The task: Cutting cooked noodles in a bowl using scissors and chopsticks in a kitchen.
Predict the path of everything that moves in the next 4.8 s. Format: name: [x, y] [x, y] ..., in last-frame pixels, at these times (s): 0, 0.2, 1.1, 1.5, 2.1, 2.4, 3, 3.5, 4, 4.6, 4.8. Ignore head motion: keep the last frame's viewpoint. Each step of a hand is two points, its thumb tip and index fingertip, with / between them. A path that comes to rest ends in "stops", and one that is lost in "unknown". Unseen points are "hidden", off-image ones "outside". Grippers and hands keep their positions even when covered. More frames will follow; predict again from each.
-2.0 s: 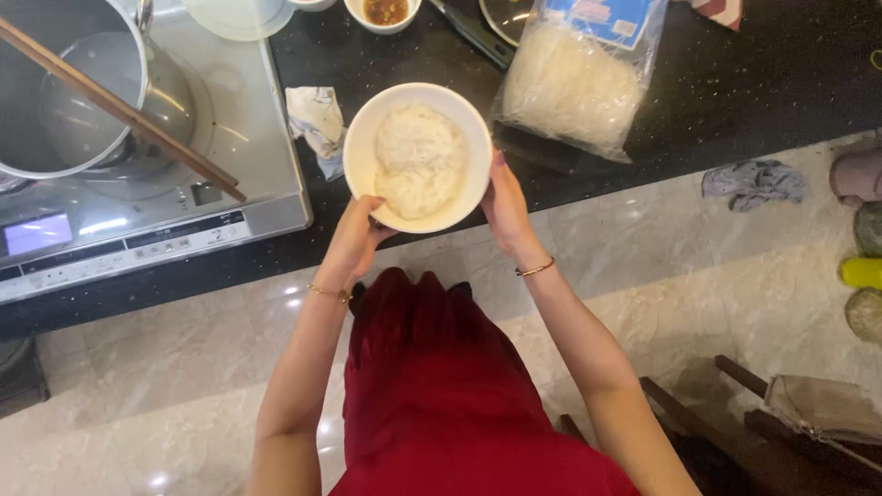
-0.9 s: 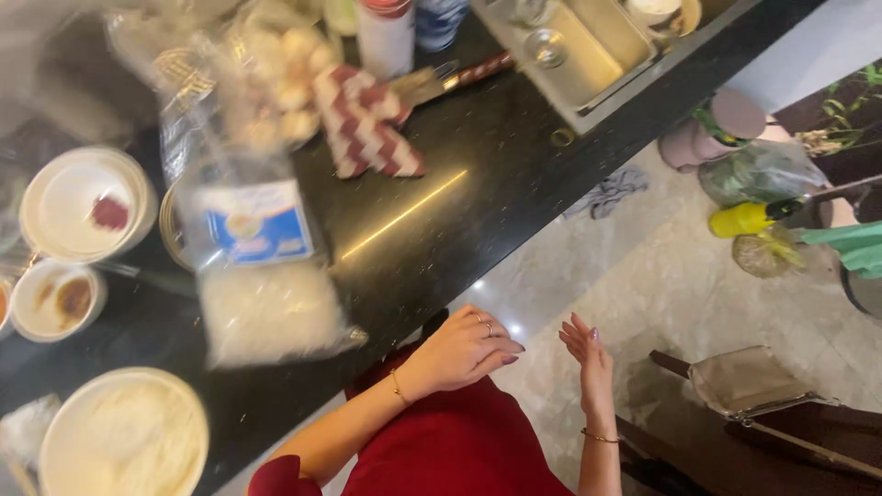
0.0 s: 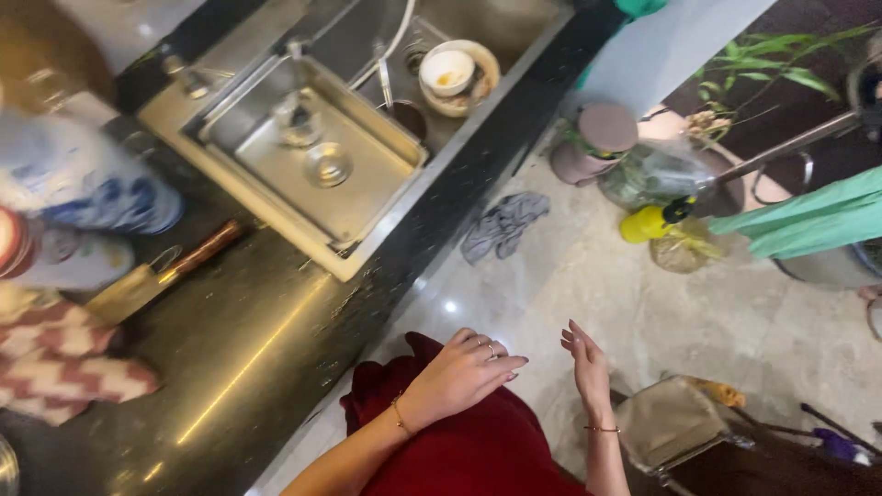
small white bowl: hidden hidden hidden outside outside outside outside outside [459, 232] outside outside
left hand: [511, 380]/[521, 365] [546, 342]/[553, 330] [616, 87]/[626, 69] [548, 127]/[548, 102] [547, 143]/[535, 120] [550, 139]/[537, 120] [561, 134]/[547, 113] [571, 140]/[554, 121] [493, 327]/[455, 303] [427, 481]/[392, 483] outside
right hand: [576, 338]/[572, 322] [604, 307]/[595, 295] [632, 77]/[645, 56] outside outside outside outside outside [509, 232]/[413, 210] [436, 469]/[327, 484] outside

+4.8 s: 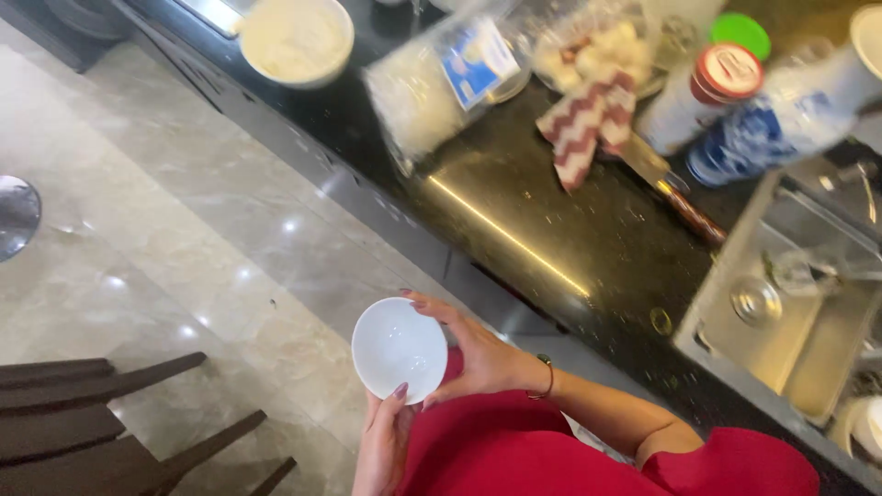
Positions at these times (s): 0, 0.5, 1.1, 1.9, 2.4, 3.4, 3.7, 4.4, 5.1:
small white bowl: [398, 350] [293, 241] [155, 161] [166, 146] [165, 69] [234, 1] outside outside outside
long wooden chopsticks: hidden hidden outside outside outside [299, 132] [298, 125] [348, 151] [458, 128]
cooked white noodles: [298, 34] [298, 34] [298, 34] [298, 34] [298, 34] [298, 34] [298, 34] [298, 34] [368, 35]
left hand: [398, 389]/[387, 351] [329, 308]/[326, 285] [217, 241]/[223, 226] [199, 207]/[210, 195] [205, 138]/[215, 133] [263, 66]/[283, 52] [301, 47]/[314, 35] [295, 25]/[293, 11] [282, 43]/[278, 28]
right hand: [428, 407]/[414, 307] [336, 302]/[316, 214] [208, 227]/[195, 152] outside outside [315, 139]/[324, 129] [311, 130]/[320, 131] [357, 144]/[356, 136] [496, 154]/[478, 157]

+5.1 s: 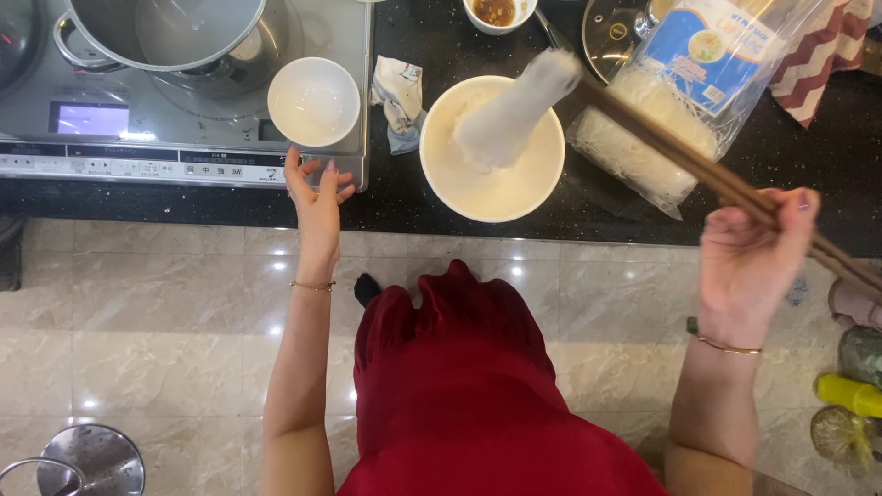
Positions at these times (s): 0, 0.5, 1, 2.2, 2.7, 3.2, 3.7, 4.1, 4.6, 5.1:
long wooden chopsticks: [730, 186] [722, 196] [676, 292] [740, 161] [721, 227] [715, 207] [691, 227] [703, 234] stops
cooked white noodles: [507, 117] [491, 140] [485, 152] [519, 120] [496, 152] stops
left hand: [330, 167]/[295, 147] [334, 165]/[301, 146] [332, 161]/[295, 142] [334, 164]/[301, 145] [331, 163]/[297, 145] [357, 172]/[330, 159] [480, 179]/[478, 172] [494, 151]/[488, 143] [491, 141]/[485, 139] [467, 146]/[466, 147]
right hand: [809, 197]/[787, 210] [801, 195]/[782, 204] [637, 276]/[633, 266] [865, 166]/[821, 166] [783, 223]/[765, 233] [857, 255]/[782, 232] [680, 202]/[668, 207] [726, 215]/[712, 222] [712, 219]/[696, 223] [724, 224]/[710, 231]

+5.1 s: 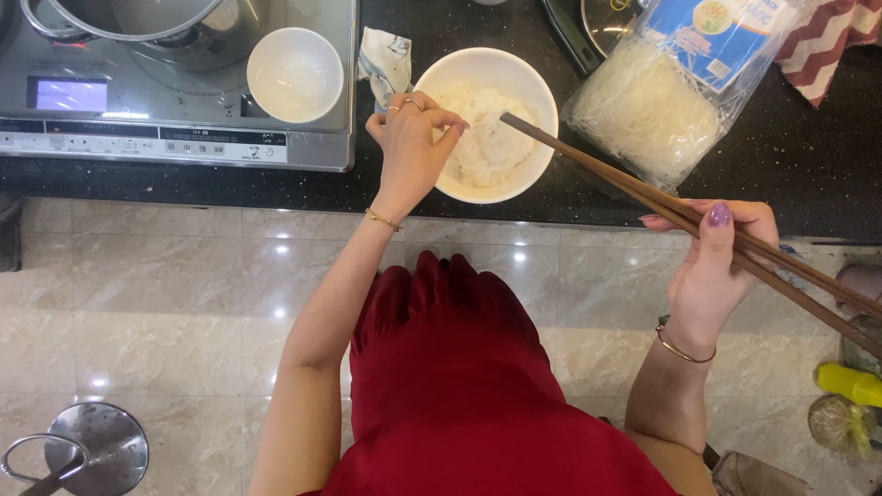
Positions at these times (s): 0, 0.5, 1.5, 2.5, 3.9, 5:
long wooden chopsticks: [700, 225] [704, 249] [700, 283] [701, 283] [689, 295] [741, 129]
left hand: [461, 131]/[460, 133] [491, 141]/[484, 131] [475, 149]/[477, 110] [472, 149]/[477, 148] [469, 154]/[470, 150] [429, 179]/[400, 145]
right hand: [724, 209]/[709, 217] [725, 238]/[710, 251] [688, 259]/[679, 256] [701, 269]/[691, 265] [657, 270]/[659, 262] [828, 183]/[801, 188]

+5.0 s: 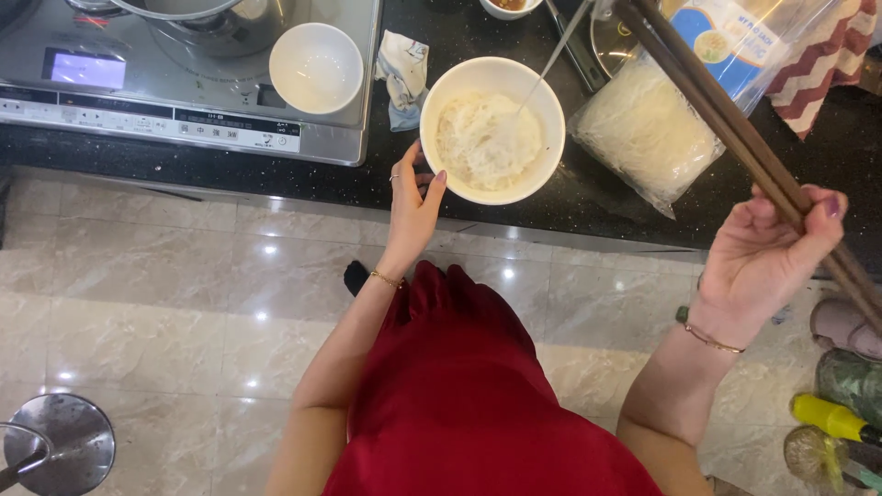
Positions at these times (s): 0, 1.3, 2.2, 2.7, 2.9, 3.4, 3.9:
long wooden chopsticks: [751, 152] [747, 151] [641, 223] [719, 178] [702, 242] [683, 262] [682, 223]
right hand: [831, 209]/[805, 211] [830, 205]/[806, 201] [627, 210]/[611, 198] [785, 192]/[766, 169] [715, 228]/[692, 213] [651, 245]/[641, 224] [687, 215]/[677, 203]

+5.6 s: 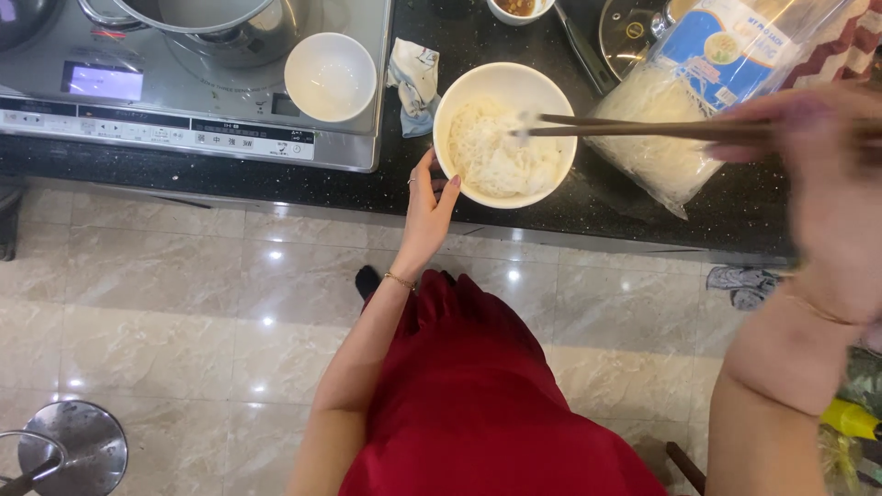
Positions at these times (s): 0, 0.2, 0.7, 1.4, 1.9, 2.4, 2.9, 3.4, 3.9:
long wooden chopsticks: [730, 131] [672, 198] [581, 255] [663, 230] [654, 270] [742, 274] [792, 207] [675, 277] [703, 237]
cooked white noodles: [503, 149] [498, 147] [498, 147] [526, 115] [485, 135] [497, 142] [499, 140] [489, 136] [487, 129]
left hand: [457, 179]/[435, 146] [455, 179]/[433, 146] [464, 184]/[440, 145] [462, 185]/[439, 143] [459, 183]/[438, 143] [455, 182]/[434, 143] [457, 183]/[436, 142] [459, 185]/[436, 144] [506, 189]/[522, 169]
right hand: [750, 107]/[703, 116] [617, 170]/[595, 156] [538, 226]/[525, 210] [686, 236]/[684, 230] [647, 244]/[630, 222] [816, 313]/[776, 299] [814, 312]/[790, 290] [656, 297]/[653, 270] [694, 231]/[688, 220]

